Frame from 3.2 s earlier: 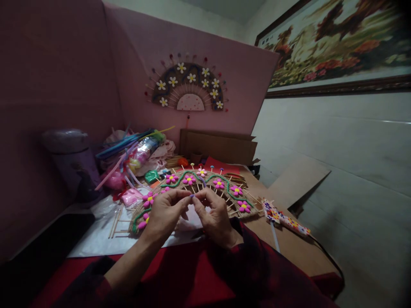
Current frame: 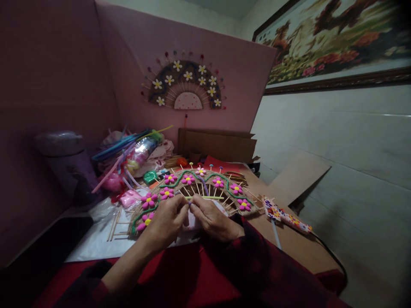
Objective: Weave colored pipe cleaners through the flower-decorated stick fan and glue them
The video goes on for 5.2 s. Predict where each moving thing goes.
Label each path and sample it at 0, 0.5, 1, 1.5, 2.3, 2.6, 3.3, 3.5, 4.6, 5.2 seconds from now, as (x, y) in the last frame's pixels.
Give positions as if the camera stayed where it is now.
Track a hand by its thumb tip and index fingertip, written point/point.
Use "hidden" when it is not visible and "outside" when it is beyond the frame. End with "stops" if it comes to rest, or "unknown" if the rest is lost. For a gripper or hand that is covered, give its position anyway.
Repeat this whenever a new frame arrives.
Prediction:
small purple pipe cleaner coil: (189, 202) (189, 203) (189, 204) (189, 202) (196, 206) (195, 209) (198, 211) (194, 206) (194, 203) (182, 193)
floral-patterned hot glue gun: (280, 215) (280, 215) (280, 215) (280, 215) (277, 210) (276, 209) (227, 194) (209, 191) (222, 191) (215, 199)
left hand: (189, 206)/(189, 215) (189, 206)/(189, 215) (188, 206)/(188, 215) (188, 207)/(189, 215) (196, 202)/(192, 202) (197, 206)/(192, 204) (197, 207)/(194, 206) (196, 205)/(193, 205) (196, 204)/(192, 200) (185, 195)/(182, 192)
right hand: (191, 206)/(193, 213) (191, 206)/(194, 214) (192, 208)/(191, 214) (191, 207)/(192, 214) (277, 202)/(274, 200) (276, 217)/(273, 204) (213, 207)/(216, 214) (197, 205)/(197, 205) (209, 201)/(207, 214) unknown

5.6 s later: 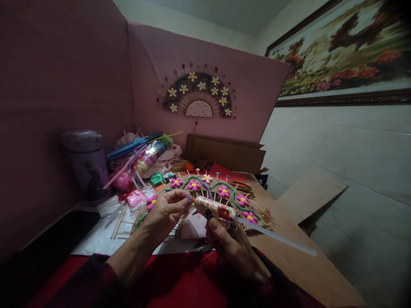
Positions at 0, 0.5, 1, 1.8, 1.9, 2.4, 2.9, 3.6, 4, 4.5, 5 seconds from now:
floral-patterned hot glue gun: (216, 211) (217, 211) (217, 211) (217, 210) (217, 210) (217, 209) (218, 214) (216, 221) (220, 219) (282, 194) (278, 215)
right hand: (212, 219)/(212, 243) (212, 220)/(211, 246) (212, 220)/(205, 232) (214, 219)/(215, 247) (213, 220)/(214, 246) (213, 221)/(213, 245) (211, 227)/(202, 220) (205, 232)/(206, 229) (208, 229)/(205, 221) (274, 205)/(276, 218) (287, 227)/(279, 218)

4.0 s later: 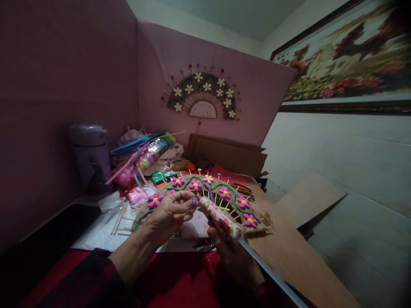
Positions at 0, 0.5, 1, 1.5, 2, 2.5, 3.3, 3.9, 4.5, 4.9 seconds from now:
small purple pipe cleaner coil: (195, 201) (196, 202) (195, 199) (194, 196) (180, 154) (185, 160) (189, 165) stops
floral-patterned hot glue gun: (220, 220) (283, 198) (277, 218) (278, 226) (284, 229) stops
left hand: (196, 201)/(194, 197) (198, 206)/(196, 199) (192, 203)/(194, 196) (194, 203)/(193, 195) (182, 156)/(177, 152) (187, 164)/(184, 160) (191, 170)/(188, 166) stops
right hand: (210, 229)/(207, 221) (276, 208)/(277, 221) (286, 231)/(279, 221) (275, 210)/(271, 203) (201, 191)/(202, 193) stops

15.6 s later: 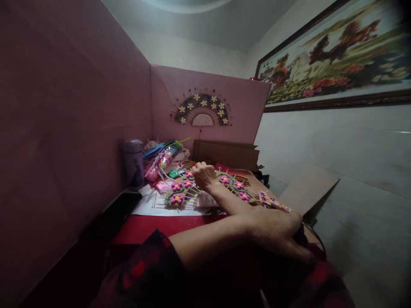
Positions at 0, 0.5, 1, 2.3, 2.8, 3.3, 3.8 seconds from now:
left hand: (323, 266)/(299, 237) (205, 168)/(208, 169) (181, 167)/(183, 171) (191, 173)/(190, 176) (205, 185)/(206, 187) (204, 182)/(205, 185) (200, 174)/(199, 177)
right hand: (195, 170)/(195, 170) (225, 146)/(225, 154) (218, 167)/(217, 174) (221, 165)/(221, 168) (234, 161)/(229, 167) (229, 163)/(225, 168) (203, 177)/(200, 175)

